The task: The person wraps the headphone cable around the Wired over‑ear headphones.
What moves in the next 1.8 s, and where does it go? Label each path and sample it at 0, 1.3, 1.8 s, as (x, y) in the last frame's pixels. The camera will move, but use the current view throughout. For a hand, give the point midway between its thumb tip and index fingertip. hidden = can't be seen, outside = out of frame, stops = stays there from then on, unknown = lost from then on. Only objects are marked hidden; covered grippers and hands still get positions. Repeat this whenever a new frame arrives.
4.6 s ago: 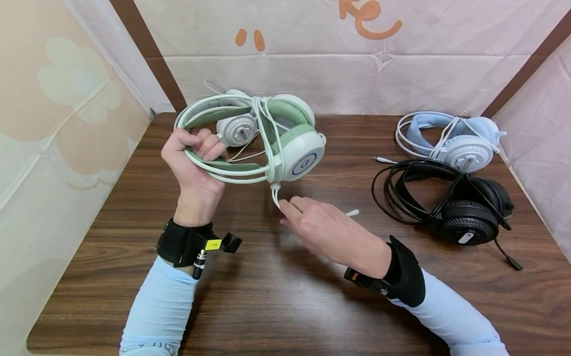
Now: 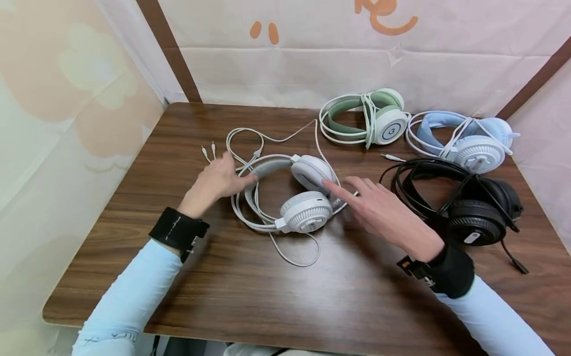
white over-ear headphones with cable: (290, 194) (284, 204) (260, 183)
left hand: (238, 174) (222, 183) (189, 171)
right hand: (331, 196) (367, 176) unknown

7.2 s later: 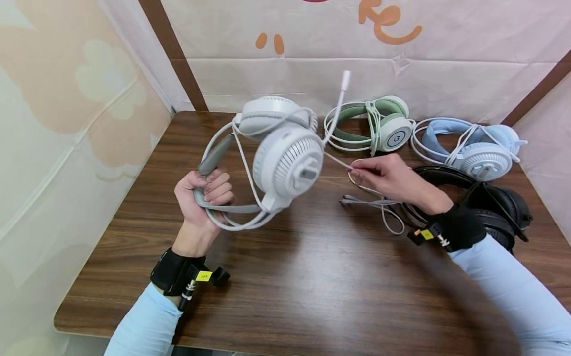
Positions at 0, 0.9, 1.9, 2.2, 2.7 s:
white over-ear headphones with cable: (266, 161) (251, 157) (285, 210) (287, 221) (282, 225)
left hand: (196, 183) (186, 182) (216, 200) (218, 207) (217, 212)
right hand: (340, 173) (306, 224) (310, 212) (313, 197) (322, 173)

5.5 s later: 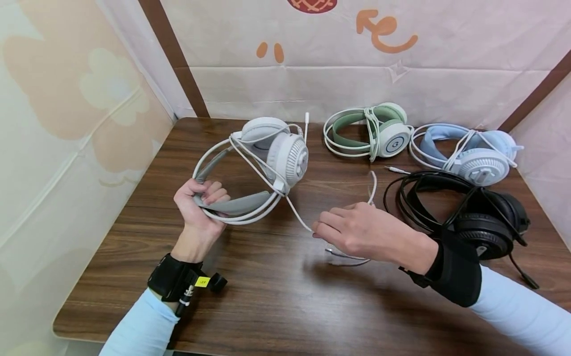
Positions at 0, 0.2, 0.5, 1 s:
white over-ear headphones with cable: hidden (263, 176) (273, 187) (278, 196)

